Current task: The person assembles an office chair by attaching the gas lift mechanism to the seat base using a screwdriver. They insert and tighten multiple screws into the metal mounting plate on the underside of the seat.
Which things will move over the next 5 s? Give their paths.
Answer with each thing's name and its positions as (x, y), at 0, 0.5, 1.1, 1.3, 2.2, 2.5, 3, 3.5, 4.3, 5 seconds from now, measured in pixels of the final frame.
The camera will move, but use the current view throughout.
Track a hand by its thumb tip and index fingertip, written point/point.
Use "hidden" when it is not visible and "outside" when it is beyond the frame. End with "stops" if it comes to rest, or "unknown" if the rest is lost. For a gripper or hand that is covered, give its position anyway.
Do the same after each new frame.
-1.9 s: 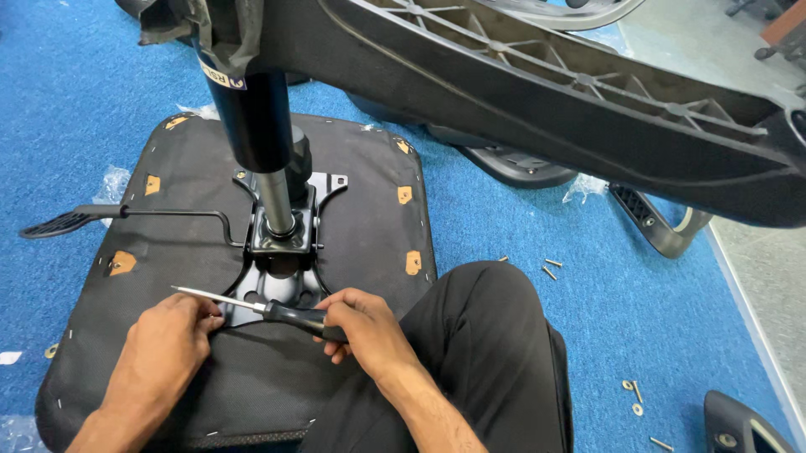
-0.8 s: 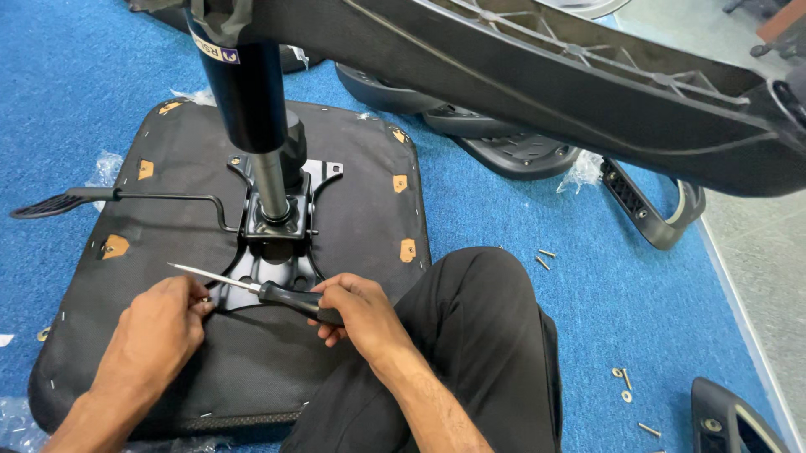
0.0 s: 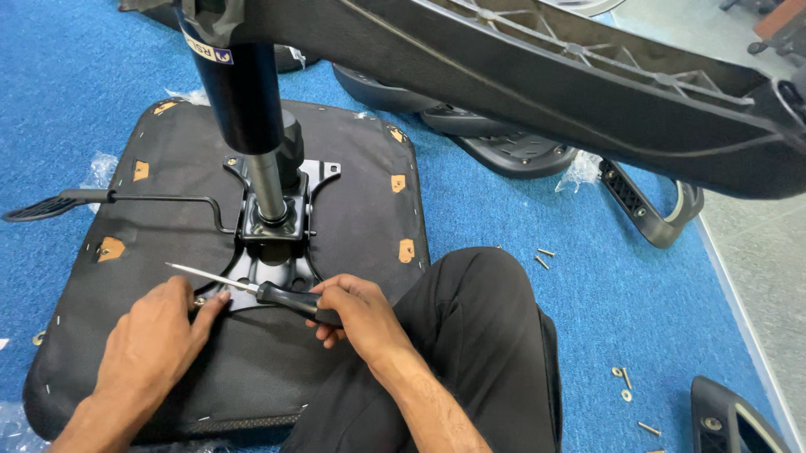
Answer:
left hand: (217, 298)/(186, 307) (213, 294)/(187, 301) (202, 306)/(196, 296) (207, 303)/(195, 300) (196, 311)/(194, 298) (209, 296)/(176, 320) (193, 308)/(188, 301) (211, 291)/(181, 319) (199, 308)/(197, 298) (214, 296)/(177, 310)

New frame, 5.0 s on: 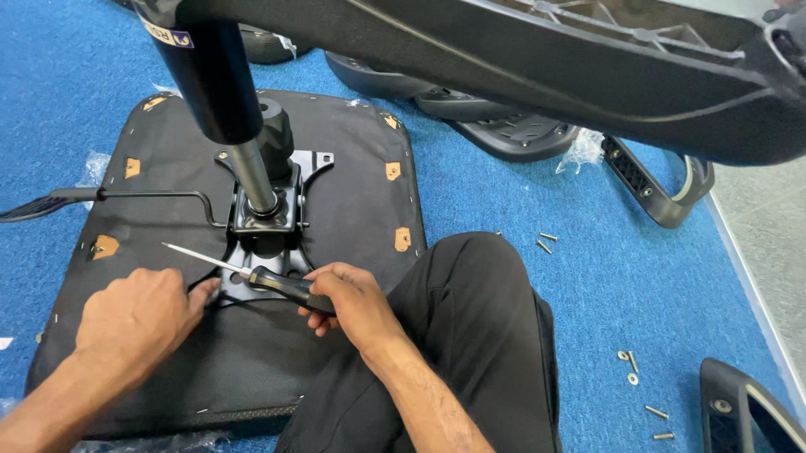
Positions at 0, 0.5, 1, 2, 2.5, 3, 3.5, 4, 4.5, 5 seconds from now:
left hand: (207, 291)/(172, 307) (200, 292)/(178, 309) (197, 304)/(193, 294) (190, 305)/(182, 299) (197, 283)/(171, 313) (196, 294)/(176, 300) (206, 301)/(187, 290) (212, 291)/(177, 302) (199, 287)/(176, 310) (200, 304)/(191, 293)

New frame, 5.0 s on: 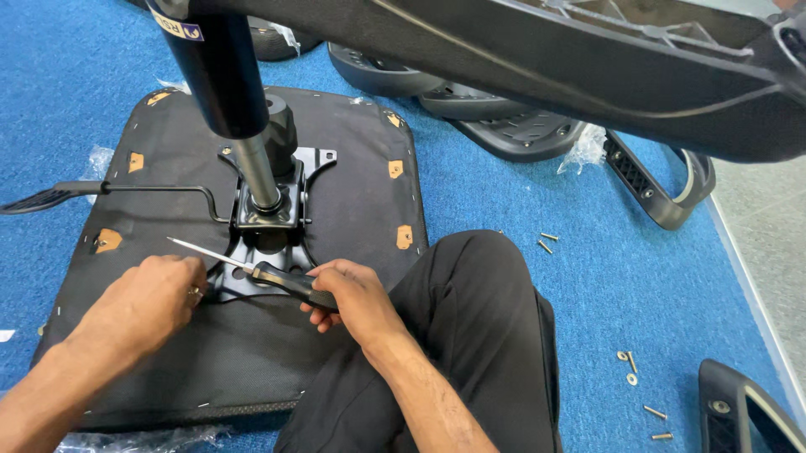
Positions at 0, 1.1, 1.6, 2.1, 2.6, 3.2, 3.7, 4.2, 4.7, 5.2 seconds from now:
black-handled screwdriver: (256, 271) (256, 270) (254, 270) (255, 269) (259, 262) (272, 275) (263, 291) (291, 260) (296, 253) (301, 252)
small silver screw: (195, 291) hidden hidden hidden hidden (256, 307) (276, 321) (277, 303) (279, 297) (281, 296)
left hand: (200, 299)/(191, 288) (199, 289)/(176, 296) (210, 280)/(171, 295) (206, 280)/(178, 294) (229, 285)/(219, 294) (254, 316)/(267, 311) (261, 312)/(271, 315) (206, 311)/(181, 271) stops
right hand: (321, 276)/(306, 278) (322, 277)/(307, 279) (321, 276)/(306, 280) (322, 275)/(306, 279) (324, 274)/(308, 274) (283, 321)/(291, 314) (269, 338)/(290, 315) (286, 308)/(292, 305) (289, 303)/(295, 298) (291, 301)/(296, 298)

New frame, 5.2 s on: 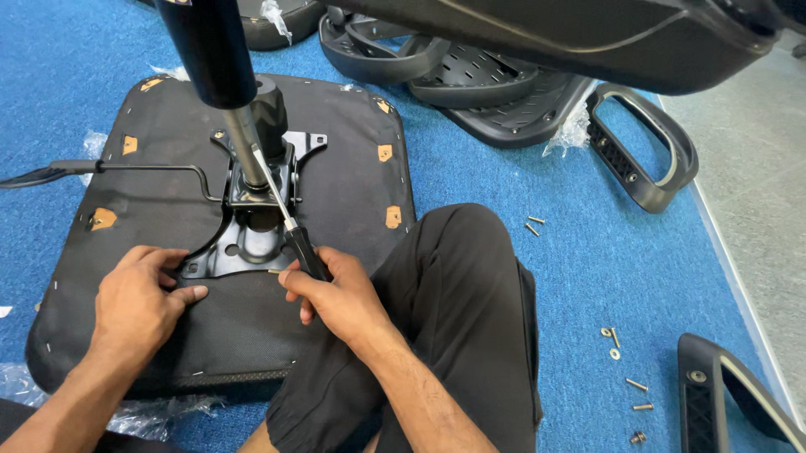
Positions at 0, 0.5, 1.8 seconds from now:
black-handled screwdriver: (293, 229) (313, 223) (577, 314)
small silver screw: (275, 271) (295, 266) (543, 319)
left hand: (202, 292)/(181, 255) (205, 293)/(178, 251) (575, 298)/(562, 284)
right hand: (284, 275)/(289, 274) (308, 271)/(310, 269) (560, 322)/(557, 329)

